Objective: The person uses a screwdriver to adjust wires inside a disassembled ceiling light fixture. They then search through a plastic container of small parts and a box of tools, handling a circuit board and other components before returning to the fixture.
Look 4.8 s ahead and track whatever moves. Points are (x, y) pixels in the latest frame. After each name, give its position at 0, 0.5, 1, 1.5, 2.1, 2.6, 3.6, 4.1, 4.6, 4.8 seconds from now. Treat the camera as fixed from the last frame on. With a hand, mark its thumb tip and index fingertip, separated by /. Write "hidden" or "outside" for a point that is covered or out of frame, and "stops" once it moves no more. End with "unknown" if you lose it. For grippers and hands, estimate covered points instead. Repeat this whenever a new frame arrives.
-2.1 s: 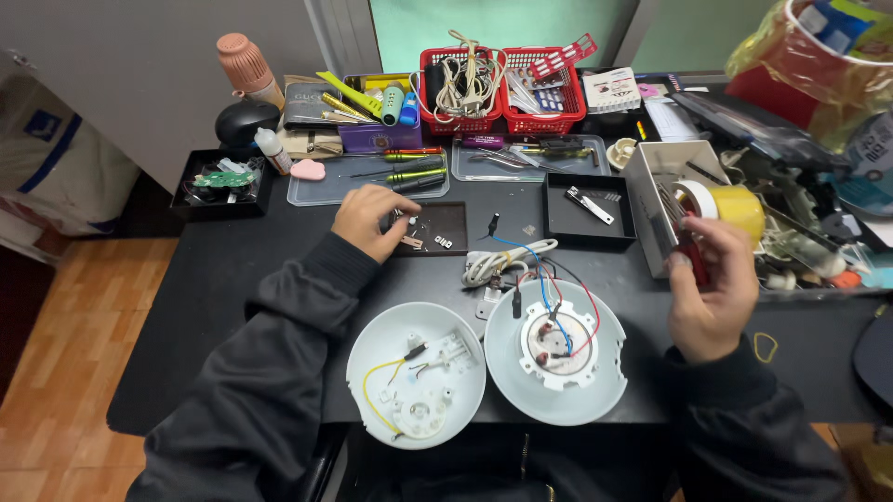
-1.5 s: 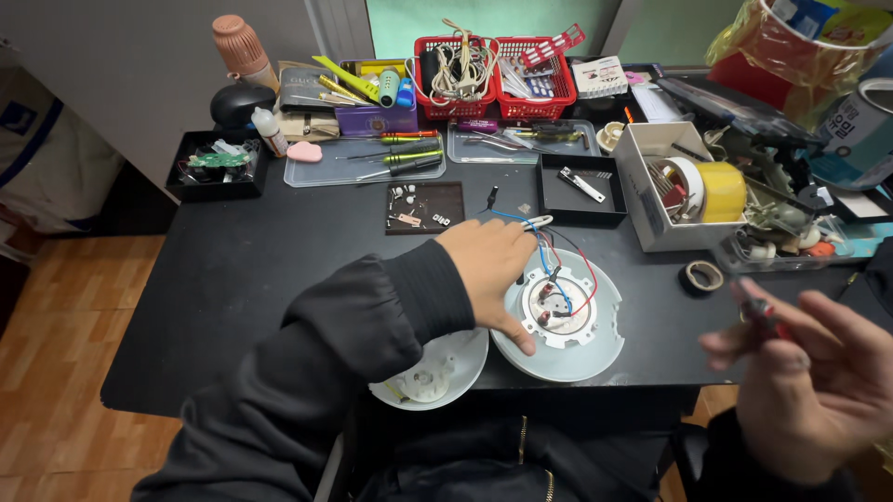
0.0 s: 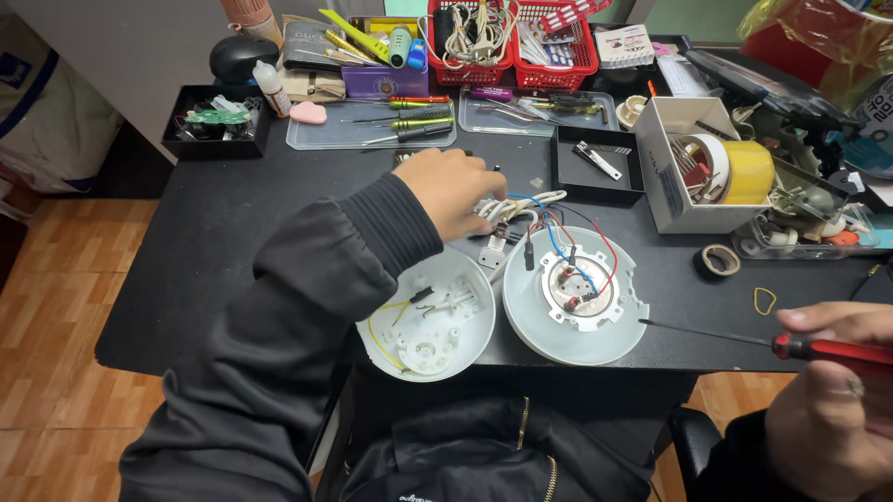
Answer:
red-handled screwdriver: (795, 346) (755, 344) (678, 327) (659, 322) (697, 327) (741, 334) (687, 328) (681, 330) (671, 326) (669, 331)
left hand: (488, 229)/(498, 199) (479, 223)/(495, 196) (531, 305)/(582, 265) (523, 298)/(568, 272) (546, 317)/(549, 270) (517, 303)/(558, 245) (549, 349)/(591, 253) stops
right hand: (792, 354)/(859, 331) (792, 368)/(859, 331) (689, 345)/(749, 313) (662, 339)/(716, 305) (694, 337)/(771, 308) (747, 342)/(831, 312) (675, 333)/(766, 314) (671, 333)/(762, 320) (670, 333)/(742, 300) (676, 342)/(739, 304)

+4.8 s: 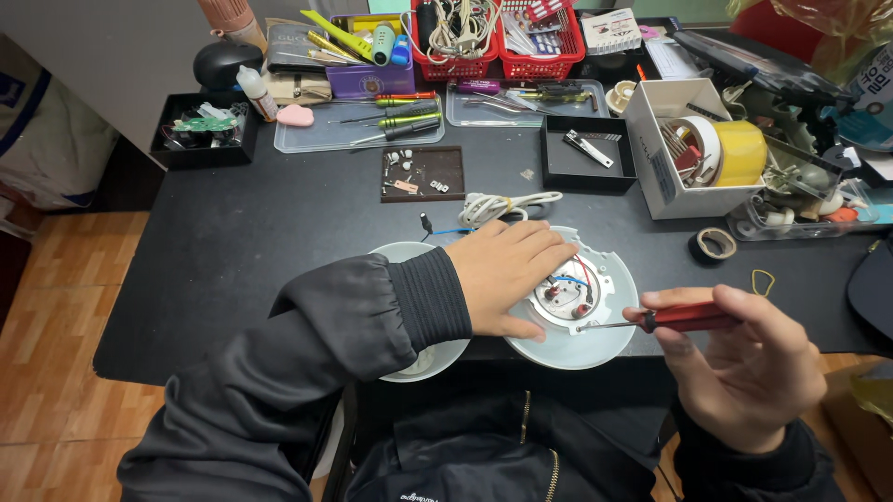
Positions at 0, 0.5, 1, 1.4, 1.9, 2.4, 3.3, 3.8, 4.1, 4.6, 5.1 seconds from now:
red-handled screwdriver: (656, 321) (660, 324) (654, 324) (656, 338) (656, 333) (657, 324) (633, 291) (634, 310) (630, 292) (631, 295) (644, 306)
right hand: (664, 332)/(724, 291) (659, 332)/(722, 310) (678, 339)/(724, 301) (658, 350)/(718, 335) (670, 345)/(718, 323) (647, 334)/(716, 312) (655, 295)/(683, 249) (621, 344)/(669, 287) (600, 301)/(654, 263) (636, 308)/(655, 250) (611, 313)/(669, 265)

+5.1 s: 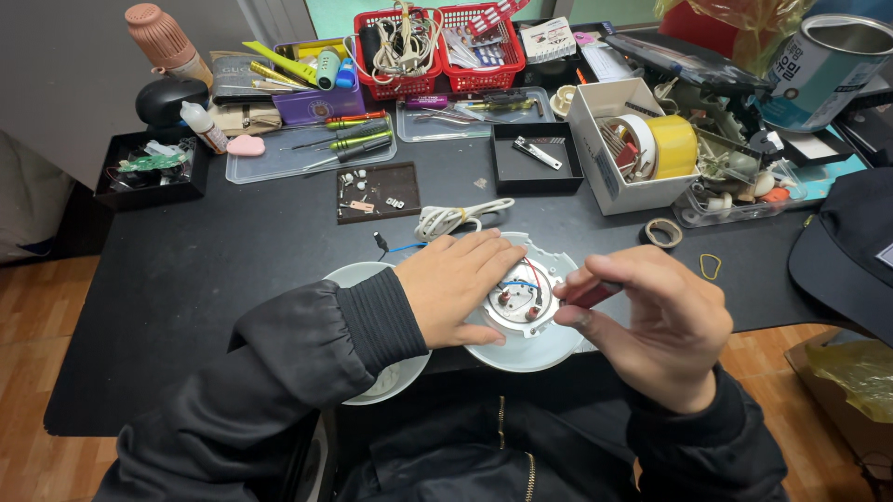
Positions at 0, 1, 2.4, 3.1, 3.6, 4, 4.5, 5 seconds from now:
red-handled screwdriver: (575, 303) (582, 309) (578, 255) stops
round fixture base with red and blue wires: (522, 301) (524, 301) (457, 257) stops
clear plastic box of small parts: (737, 194) (737, 194) (737, 194) (723, 196) (744, 219) (758, 238) (773, 268) (776, 281)
left hand: (499, 346)/(523, 253) (500, 348)/(521, 255) (427, 289)/(441, 224) stops
right hand: (552, 312)/(595, 261) (577, 330)/(618, 277) (700, 223)/(727, 188) (713, 220)/(715, 226) (722, 255)/(734, 258) (734, 281)/(753, 285) (754, 309)/(761, 326) (745, 337)/(761, 337)

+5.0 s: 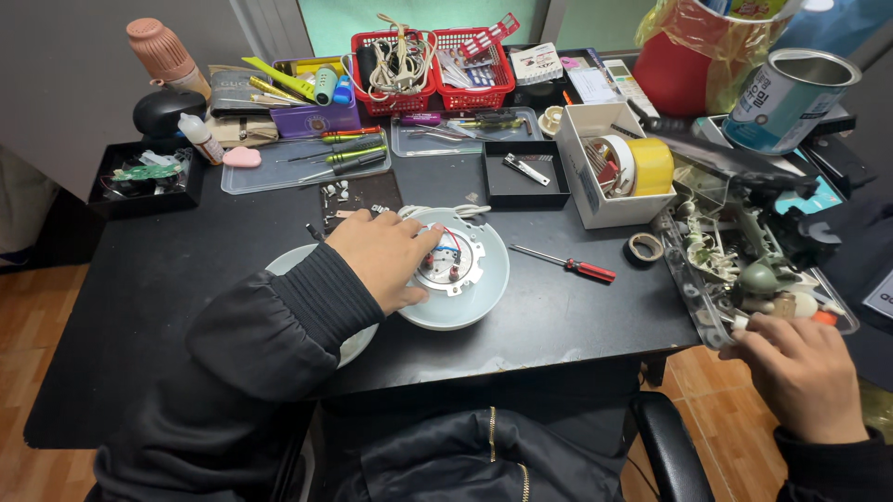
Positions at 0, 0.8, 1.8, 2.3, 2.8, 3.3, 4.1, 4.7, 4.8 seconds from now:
clear plastic box of small parts: (754, 287) (738, 271) (744, 274) (736, 268) (734, 283) (727, 322) (721, 321) (658, 345) (655, 345)
olive green model jeep: (726, 244) (726, 244) (753, 188) (742, 190) (750, 175) (722, 184) (725, 188) (721, 207) (723, 209)
left hand: (424, 296)/(437, 232) (428, 299)/(439, 232) (676, 403)/(670, 392) (746, 325)/(764, 319) (713, 351)/(724, 364) (692, 404)/(700, 414) (696, 378)/(701, 375) (611, 415)/(617, 371) (598, 420)/(611, 366)
right hand: (727, 343)/(742, 343) (697, 296)/(712, 299) (757, 221)/(825, 150) (771, 210)/(801, 207) (798, 200)/(823, 195) (753, 204)/(768, 201) (756, 225)/(765, 217) (736, 255)/(744, 232) (732, 257)/(745, 230)

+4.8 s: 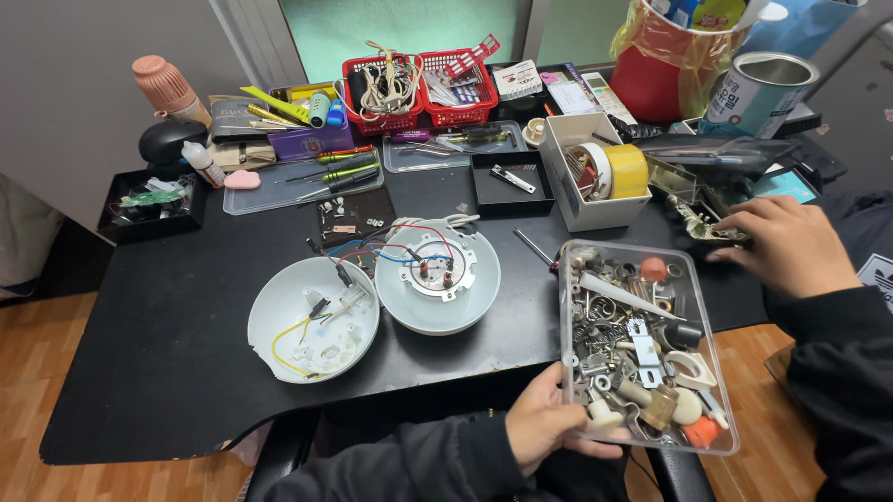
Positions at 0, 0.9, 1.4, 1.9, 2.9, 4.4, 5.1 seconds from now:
clear plastic box of small parts: (642, 344) (534, 320) (536, 327) (539, 330) (554, 302) (564, 315) (565, 316)
white tapered plastic nozzle: (624, 297) (624, 297) (624, 297) (522, 275) (554, 264) stops
flat metal bracket: (645, 351) (645, 351) (645, 351) (645, 351) (579, 330) (582, 337) (582, 337)
white plastic knob: (603, 416) (603, 416) (603, 416) (603, 416) (603, 416) (603, 416) (554, 333)
left hand: (590, 420)/(602, 368) (470, 432)/(488, 351) (478, 437)/(495, 362) (485, 437)/(499, 361) (504, 408)/(520, 335) (517, 414)/(524, 358) (520, 421)/(525, 352)
right hand: (714, 258)/(723, 231) (611, 272)/(613, 247) (586, 334)/(561, 305) (583, 289)/(581, 275) (579, 321)/(589, 306) (545, 362)/(537, 307) (574, 347)/(577, 329)

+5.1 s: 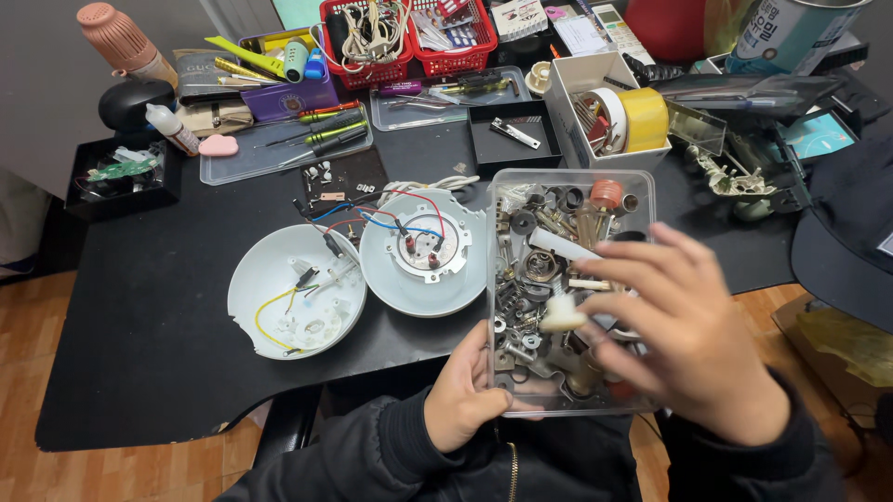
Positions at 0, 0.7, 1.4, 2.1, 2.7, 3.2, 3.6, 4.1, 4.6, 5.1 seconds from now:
clear plastic box of small parts: (573, 290) (572, 289) (570, 289) (571, 289) (568, 286) (576, 295) (578, 298) (577, 297) (586, 305) (587, 304)
white tapered plastic nozzle: (561, 245) (561, 245) (561, 245) (561, 245) (561, 245) (570, 269) (640, 231) (603, 305) (619, 327) (633, 346)
white plastic knob: (562, 314) (522, 351) stops
brass pipe fitting: (582, 374) (582, 374) (586, 364) (617, 303) (568, 360) (573, 372) stops
left hand: (525, 405)/(530, 330) (519, 401)/(530, 332) (524, 400)/(530, 326) (512, 398)/(526, 322) (517, 400)/(523, 328) (518, 403)/(526, 340) (522, 411)/(530, 340) (519, 408)/(527, 334) (521, 409)/(533, 350) (519, 410)/(531, 346)
right hand: (585, 329)/(588, 310) (568, 379)/(550, 327) (601, 370)/(588, 351) (613, 325)/(631, 292) (575, 384)/(571, 342) (598, 282)/(586, 286) (660, 258)/(653, 259) (596, 339)/(621, 326) (559, 325)/(548, 271) (633, 273)/(619, 260)

